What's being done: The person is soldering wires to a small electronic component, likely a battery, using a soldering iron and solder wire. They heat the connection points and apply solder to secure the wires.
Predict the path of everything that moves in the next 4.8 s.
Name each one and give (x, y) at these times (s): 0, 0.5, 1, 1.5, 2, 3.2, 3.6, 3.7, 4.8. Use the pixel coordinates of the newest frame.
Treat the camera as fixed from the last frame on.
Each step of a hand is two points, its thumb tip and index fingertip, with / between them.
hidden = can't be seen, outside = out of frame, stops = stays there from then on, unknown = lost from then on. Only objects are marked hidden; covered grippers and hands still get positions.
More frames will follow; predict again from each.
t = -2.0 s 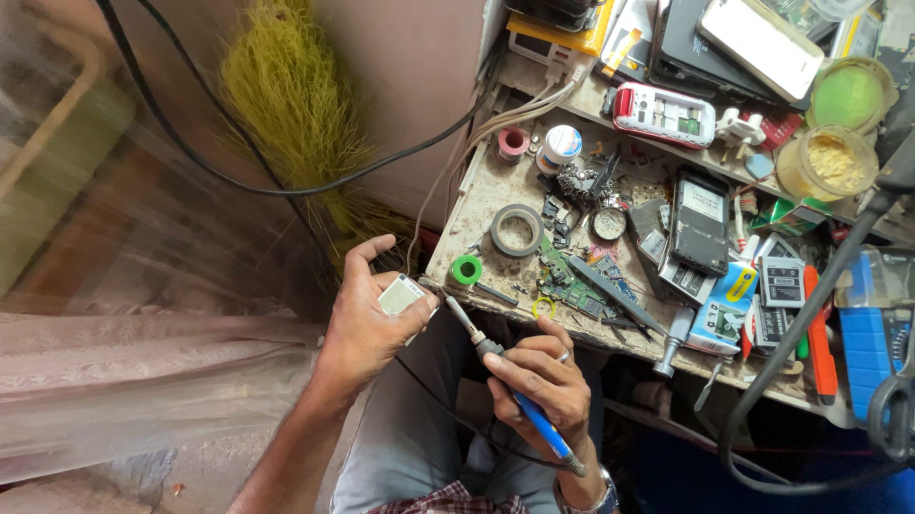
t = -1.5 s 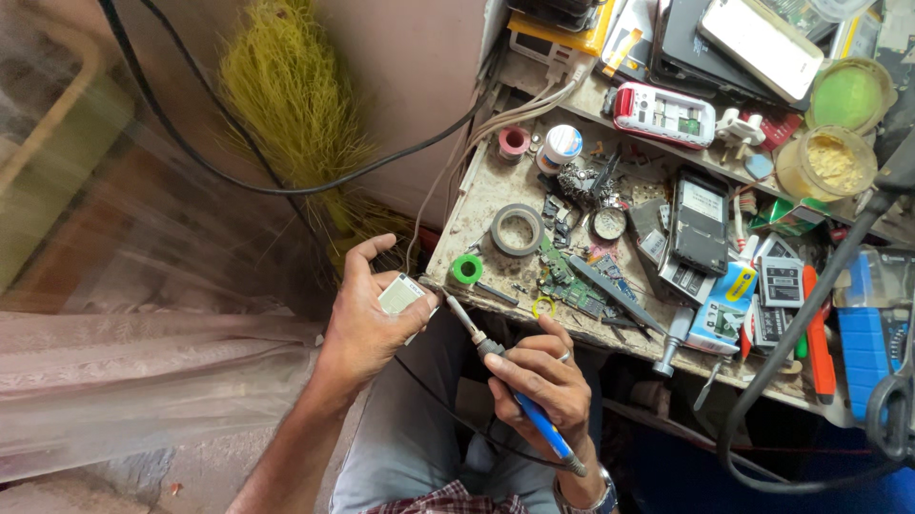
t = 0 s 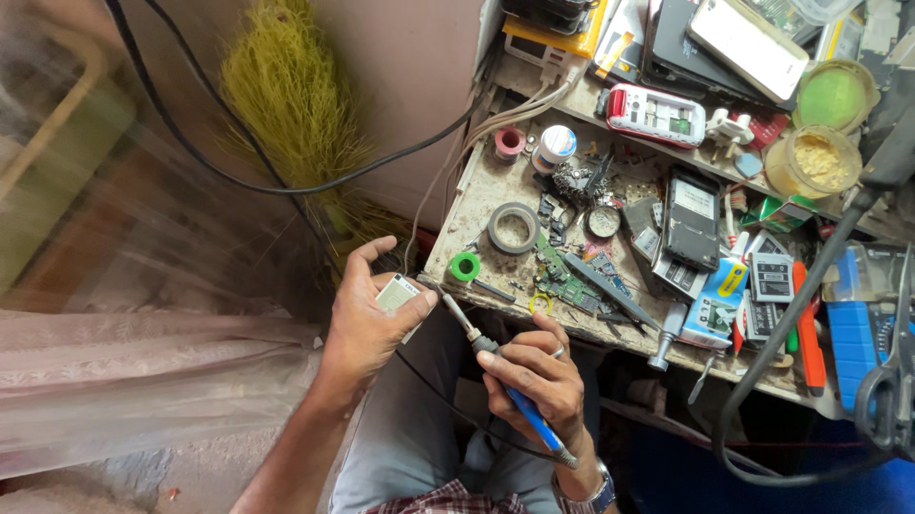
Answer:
blue-handled soldering iron: (509, 385) (512, 386) (539, 418) (717, 510) (692, 282) (664, 243) (686, 244) (690, 244) (688, 304)
small flat white phone battery: (402, 303) (398, 304) (382, 328) (423, 379) (489, 382) (450, 376) (450, 375) (450, 375) (455, 359)
left hand: (434, 296)/(392, 242) (428, 300)/(392, 241) (409, 318)/(380, 268) (443, 382)/(422, 318) (513, 394)/(490, 321) (469, 385)/(448, 314) (466, 384)/(447, 313) (466, 383)/(451, 315) (468, 368)/(449, 307)
right hand: (486, 372)/(482, 355) (487, 371)/(485, 352) (516, 402)/(517, 381) (690, 491)/(721, 468) (643, 292)/(682, 252) (644, 253)/(657, 225) (639, 279)/(672, 232) (640, 281)/(676, 233) (637, 316)/(680, 284)

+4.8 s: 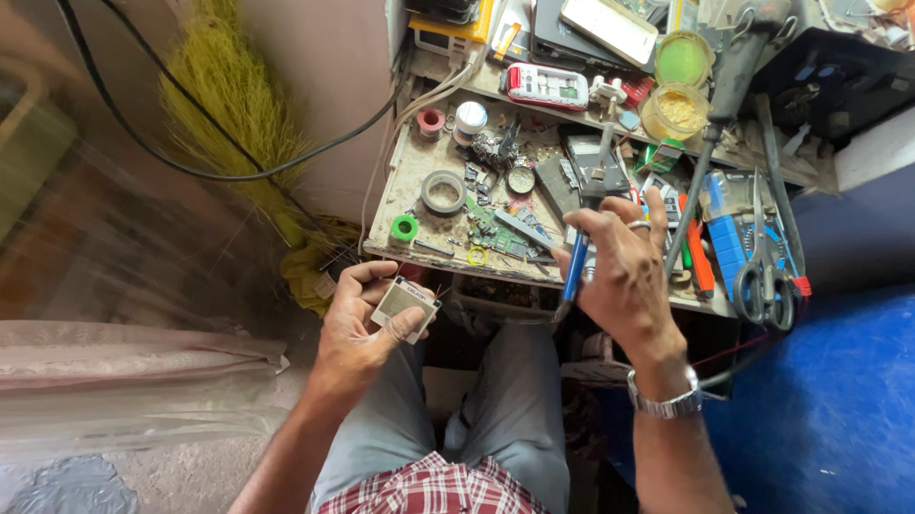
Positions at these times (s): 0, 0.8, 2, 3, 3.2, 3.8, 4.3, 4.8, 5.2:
blue-handled soldering iron: (585, 228) (605, 287) (520, 299) stops
small flat white phone battery: (405, 310) (410, 311) (423, 302) (433, 302) (435, 302) stops
left hand: (416, 313)/(394, 268) (435, 331)/(398, 266) (422, 304)/(414, 291) (432, 306)/(423, 295) (433, 306)/(425, 295) stops
right hand: (551, 249)/(574, 211) (575, 277)/(597, 273) (501, 290)/(510, 288) stops

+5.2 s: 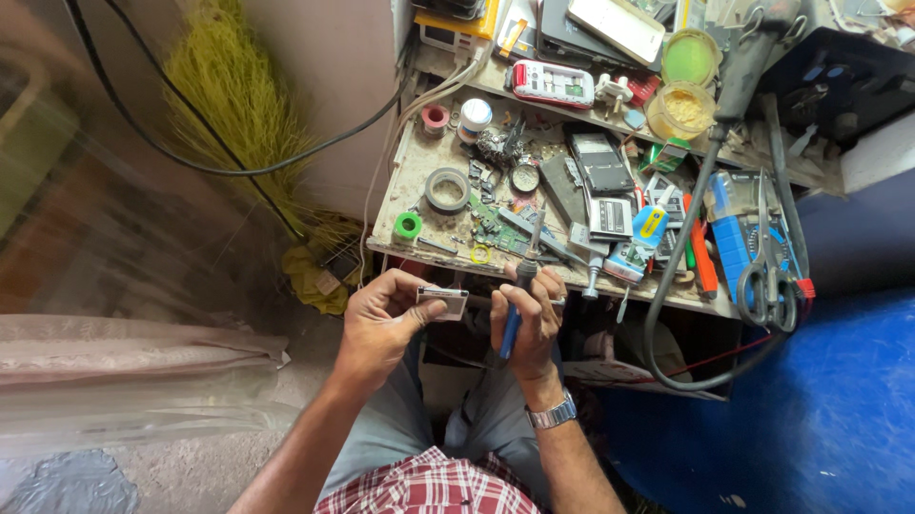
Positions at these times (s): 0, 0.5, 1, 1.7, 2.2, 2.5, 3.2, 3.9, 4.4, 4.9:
blue-handled soldering iron: (519, 297) (523, 304) (507, 305) (501, 310) (500, 311) (508, 304) (514, 311) (510, 336) (512, 338) (640, 321)
small flat white phone battery: (443, 303) (450, 307) (445, 311) (436, 323) (430, 324) (432, 313) (451, 311) (456, 333) (457, 335) (513, 223)
short thin red wire: hidden hidden (468, 305) (459, 309) (453, 312) (459, 308) (474, 296) (478, 317) (479, 322) hidden
left hand: (440, 306)/(433, 294) (447, 311)/(441, 300) (445, 316)/(441, 298) (454, 316)/(446, 301) (447, 327)/(448, 298) (453, 312)/(455, 291) (461, 308)/(440, 248) (469, 333)/(446, 277) (471, 336)/(449, 279) (521, 219)/(518, 149)
right hand: (497, 290)/(509, 287) (481, 314)/(510, 299) (470, 315)/(496, 294) (464, 324)/(490, 303) (462, 326)/(487, 303) (472, 316)/(497, 296) (478, 310)/(508, 297) (474, 329)/(505, 328) (482, 328)/(505, 331) (608, 296)/(622, 289)

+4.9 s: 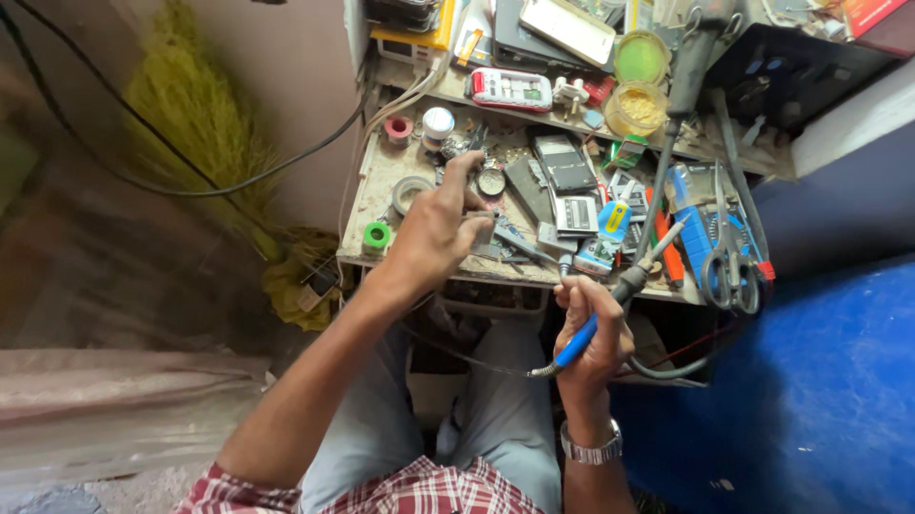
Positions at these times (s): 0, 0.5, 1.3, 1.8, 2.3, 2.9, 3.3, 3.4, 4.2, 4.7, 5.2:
blue-handled soldering iron: (603, 310) (616, 320) (625, 324) (615, 328) (560, 336) (529, 347) (530, 353) (529, 357) (519, 368) (517, 360) (521, 354)
short thin red wire: hidden hidden hidden hidden (482, 327) (456, 339) (453, 342) (451, 342) (449, 346) (448, 344) (458, 343)
left hand: (485, 220)/(476, 152) (488, 220)/(493, 161) (521, 190)/(514, 191) (508, 290)/(504, 284) (470, 334)/(466, 310) (449, 332)/(443, 327) (443, 328)/(432, 334) (445, 325)/(431, 335) (439, 320)/(427, 343) (439, 318)/(433, 340) (451, 345)/(452, 345)
right hand: (572, 288)/(585, 280) (582, 298)/(597, 291) (592, 305)/(606, 298) (569, 316)/(594, 302) (497, 332)/(537, 332) (465, 358)/(505, 346) (455, 356)/(502, 349) (454, 354)/(502, 350) (454, 357)/(488, 359) (450, 357)/(488, 353) (454, 358)/(495, 349)

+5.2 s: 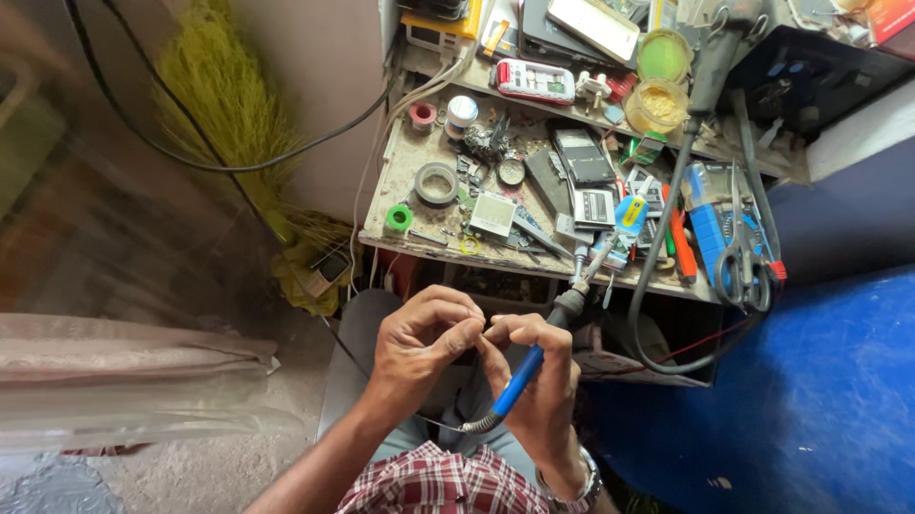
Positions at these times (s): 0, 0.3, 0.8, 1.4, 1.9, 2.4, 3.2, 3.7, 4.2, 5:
left hand: (475, 328)/(475, 329) (469, 326)/(461, 325) (463, 308)/(455, 327) (475, 332)/(480, 332) (471, 329)/(466, 334) (475, 338)/(480, 330) (468, 335)/(471, 339) (464, 335)/(470, 341) (472, 338)/(468, 336) (473, 343)/(473, 349)
right hand: (477, 342)/(521, 333) (473, 344)/(517, 336) (469, 347)/(511, 342) (480, 343)/(522, 334) (476, 343)/(521, 337) (480, 343)/(524, 334) (478, 350)/(520, 335) (477, 351)/(516, 337) (479, 353)/(520, 338) (498, 346)/(531, 326)

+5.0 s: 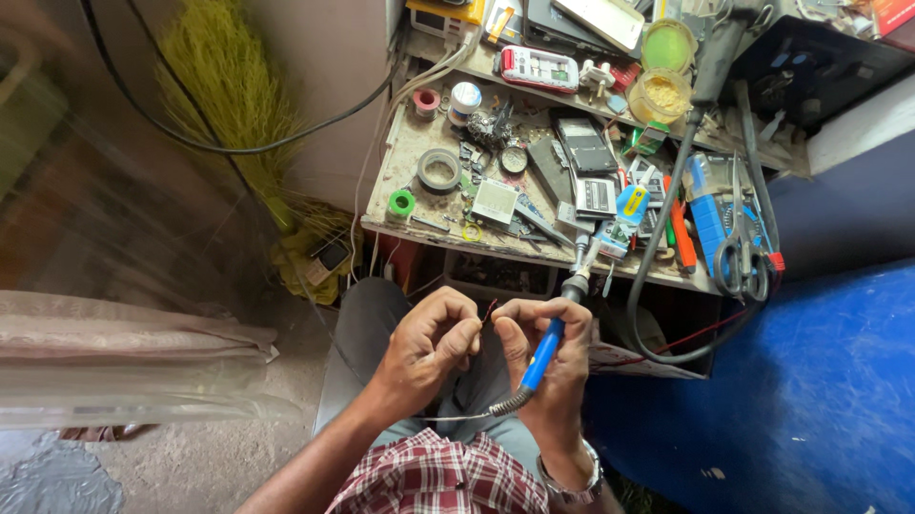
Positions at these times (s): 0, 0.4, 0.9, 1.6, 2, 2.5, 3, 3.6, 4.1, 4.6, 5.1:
short thin red wire: (486, 314) (486, 324) (488, 325) (491, 327) (490, 326) (489, 327) (487, 328) (484, 317) (481, 329) (488, 341) (483, 342)
left hand: (475, 324)/(475, 331) (481, 336)/(473, 328) (475, 334)/(475, 342) (480, 344)/(475, 344) (474, 340)/(478, 345) (481, 351)/(478, 343) (470, 337)/(475, 353) (469, 335)/(467, 327) (474, 338)/(473, 334) (477, 347)/(474, 346) (463, 339)/(467, 355)
right hand: (500, 327)/(533, 308) (493, 332)/(528, 309) (496, 332)/(529, 309) (496, 335)/(531, 309) (493, 338)/(528, 313) (494, 339)/(529, 316) (492, 346)/(523, 322) (488, 341)/(526, 317) (492, 335)/(526, 308) (499, 338)/(544, 298) (501, 344)/(540, 302)

